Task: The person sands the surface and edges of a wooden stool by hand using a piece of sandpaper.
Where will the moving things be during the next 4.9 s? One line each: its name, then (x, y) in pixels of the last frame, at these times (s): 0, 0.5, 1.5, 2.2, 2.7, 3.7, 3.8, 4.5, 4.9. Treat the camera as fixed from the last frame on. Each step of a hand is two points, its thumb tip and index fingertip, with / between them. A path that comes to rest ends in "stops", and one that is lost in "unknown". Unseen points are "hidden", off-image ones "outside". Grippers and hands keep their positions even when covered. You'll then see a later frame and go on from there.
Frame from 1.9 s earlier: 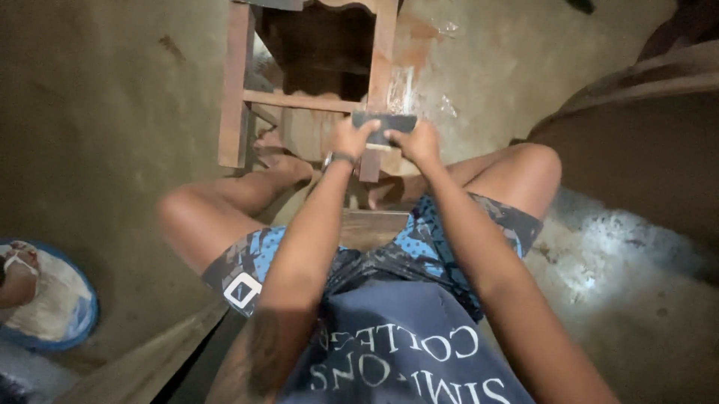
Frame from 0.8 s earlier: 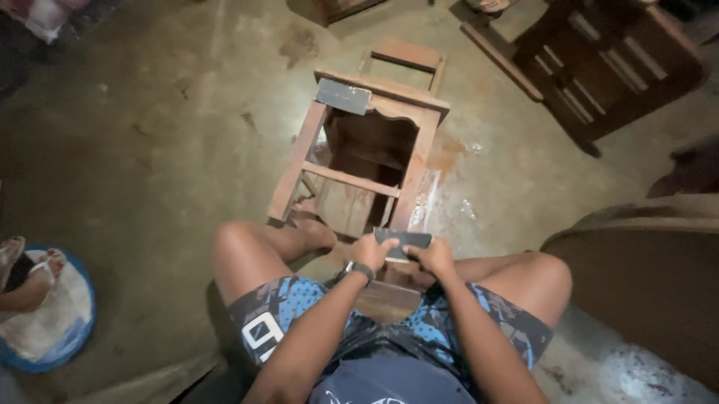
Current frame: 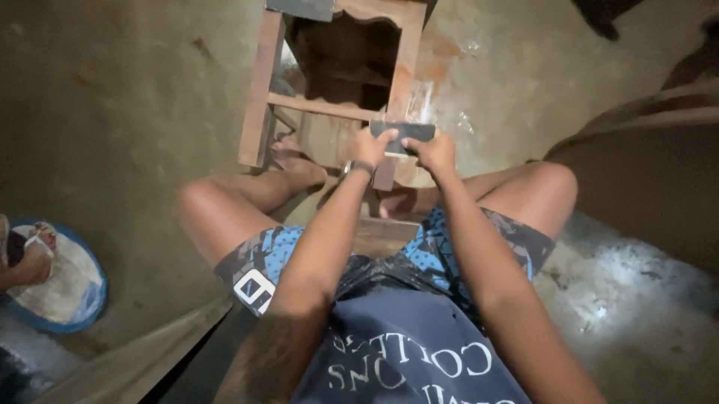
dark gray folded sandpaper: (402, 136) (394, 173) (405, 148) (393, 184) (398, 157) (386, 159) (380, 171) (375, 172) (379, 154)
left hand: (396, 136)/(382, 137) (392, 168)/(373, 177) (399, 143)/(387, 143) (389, 176)/(378, 179) (397, 154)/(380, 163) (387, 153)/(379, 159) (384, 168)/(375, 173) (378, 167)/(368, 176) (389, 149)/(378, 156)
right hand: (406, 145)/(418, 146) (400, 176)/(412, 173) (405, 154)/(418, 156) (395, 186)/(411, 177) (409, 149)/(436, 142) (385, 134)/(421, 128) (377, 149)/(419, 139) (390, 144)/(411, 147) (401, 121)/(412, 127)

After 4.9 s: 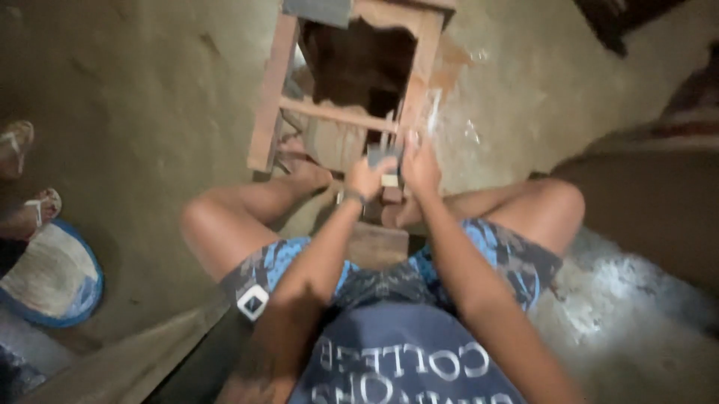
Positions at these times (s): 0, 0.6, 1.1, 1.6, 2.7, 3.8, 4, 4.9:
dark gray folded sandpaper: (385, 162) (394, 146) (396, 134) (391, 156) (398, 185) (412, 108) (426, 60) (429, 37)
left hand: (396, 158)/(384, 163) (402, 147)/(388, 155) (409, 132)/(392, 137) (404, 153)/(385, 161) (390, 209)/(364, 188) (428, 145)/(424, 108) (433, 93)/(431, 60) (430, 74)/(433, 43)
right hand: (409, 131)/(420, 135) (417, 125)/(432, 130) (418, 110)/(435, 118) (408, 129)/(431, 133) (416, 171)/(433, 157) (419, 96)/(428, 99) (432, 44)/(433, 61) (432, 27)/(455, 45)

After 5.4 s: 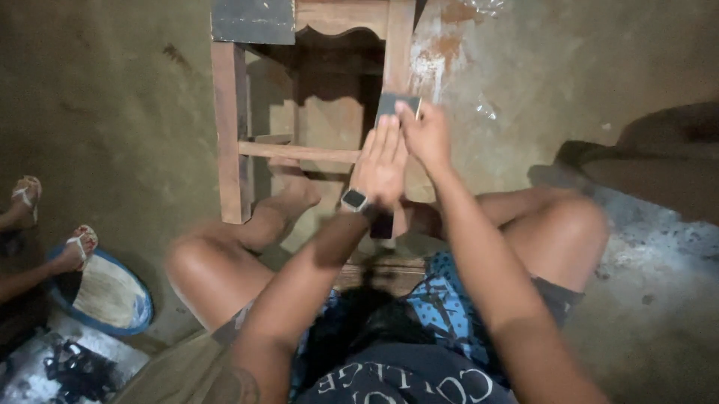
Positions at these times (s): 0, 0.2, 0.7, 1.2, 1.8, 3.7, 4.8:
dark gray folded sandpaper: (395, 117) (401, 46) (398, 131) (397, 133) (397, 108) (389, 53) (389, 62)
left hand: (400, 157)/(405, 127) (410, 92)/(410, 63) (391, 165)/(406, 142) (391, 138)/(355, 113) (398, 92)/(368, 96) (385, 32)/(374, 33) (387, 43)/(370, 51)
right hand: (401, 104)/(405, 119) (404, 41)/(419, 59) (407, 126)/(419, 133) (409, 134)/(420, 138) (407, 86)/(422, 93) (403, 34)/(411, 38) unknown

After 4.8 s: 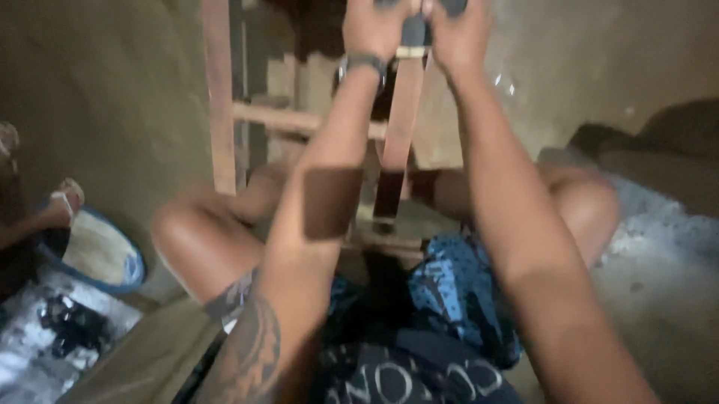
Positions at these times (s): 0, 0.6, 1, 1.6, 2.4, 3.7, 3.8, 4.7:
dark gray folded sandpaper: (413, 22) (410, 46) (418, 1) (422, 37) (414, 43) (418, 108) (420, 112) (434, 48)
left hand: outside/(393, 6) (415, 18)/(372, 20) outside (423, 14)/(383, 21) (418, 22)/(375, 33) (414, 110)/(381, 114) (415, 111)/(382, 111) (437, 38)/(390, 31)

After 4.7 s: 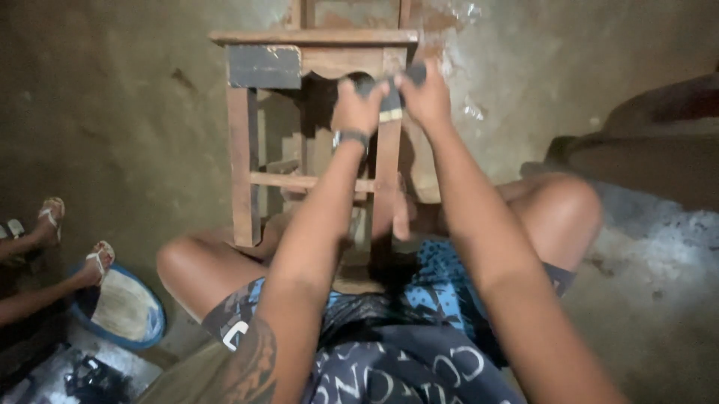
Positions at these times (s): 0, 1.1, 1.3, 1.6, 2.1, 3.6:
dark gray folded sandpaper: (390, 92) (385, 164) (389, 110) (407, 99) (400, 170) (405, 98)
left hand: (387, 83)/(354, 85) (425, 204)/(407, 159) (424, 142)/(416, 97) (406, 102)/(411, 89) (383, 172)/(390, 166) (401, 139)/(415, 101)
right hand: (392, 75)/(421, 58) (482, 149)/(482, 139) (485, 117)/(487, 104) (486, 120)/(484, 102) (421, 134)/(425, 138) (483, 78)/(480, 81)

